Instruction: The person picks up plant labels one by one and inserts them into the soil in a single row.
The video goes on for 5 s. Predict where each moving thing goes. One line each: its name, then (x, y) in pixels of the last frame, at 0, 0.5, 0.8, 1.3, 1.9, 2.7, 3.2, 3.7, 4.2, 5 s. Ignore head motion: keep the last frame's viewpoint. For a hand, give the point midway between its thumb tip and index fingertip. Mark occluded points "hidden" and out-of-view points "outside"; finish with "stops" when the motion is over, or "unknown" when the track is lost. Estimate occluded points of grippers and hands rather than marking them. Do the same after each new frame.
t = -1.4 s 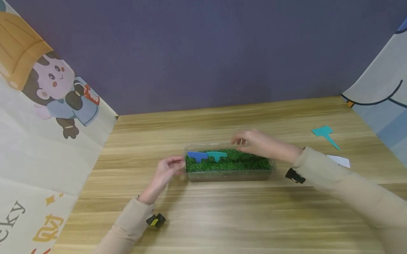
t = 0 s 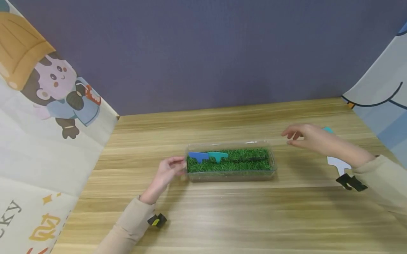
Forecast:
white T-shaped plant label: (339, 165) (339, 165) (339, 165) (339, 165) (339, 165) (339, 163) (339, 164) (338, 164) (338, 161) (330, 156)
right hand: (288, 139) (308, 141) (315, 143) (325, 148) (336, 158) (336, 164) (338, 164) (338, 164) (337, 157) (334, 149)

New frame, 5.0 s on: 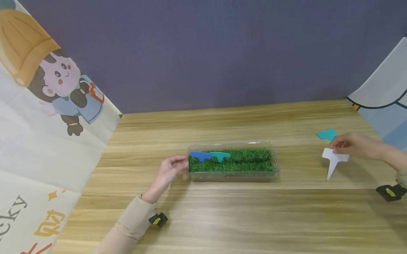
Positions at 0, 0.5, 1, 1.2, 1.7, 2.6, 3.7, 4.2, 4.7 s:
white T-shaped plant label: (335, 158) (324, 153) (314, 147) (312, 144) (301, 137) (273, 137) (249, 146) (244, 150) (241, 154)
right hand: (338, 151) (326, 146) (318, 141) (316, 139) (306, 132) (277, 133) (252, 144) (246, 148) (243, 151)

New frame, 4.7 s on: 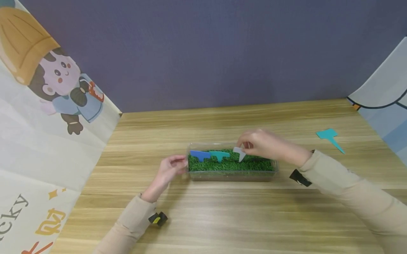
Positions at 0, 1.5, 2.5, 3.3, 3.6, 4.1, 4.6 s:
right hand: (243, 151) (239, 155) (237, 157) (243, 151) (252, 145) (269, 136) (288, 129)

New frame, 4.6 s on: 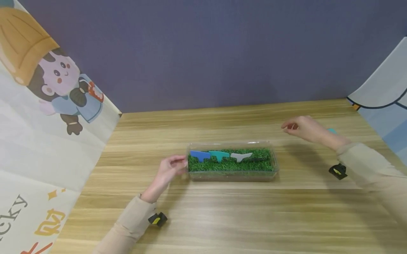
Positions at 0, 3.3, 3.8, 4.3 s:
teal T-shaped plant label: (332, 131) hidden hidden (324, 128)

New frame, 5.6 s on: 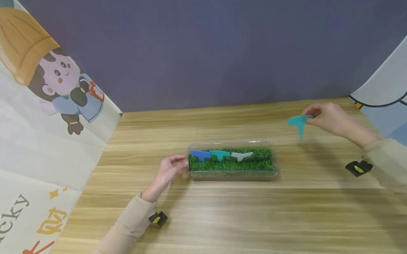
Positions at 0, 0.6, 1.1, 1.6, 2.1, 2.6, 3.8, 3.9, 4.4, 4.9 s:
teal T-shaped plant label: (300, 123) (292, 126) (285, 128) (277, 136) (271, 144) (267, 149) (263, 153) (263, 153) (262, 154) hidden
right hand: (308, 117) (301, 122) (295, 125) (288, 134) (282, 141) (279, 148) (274, 153) stops

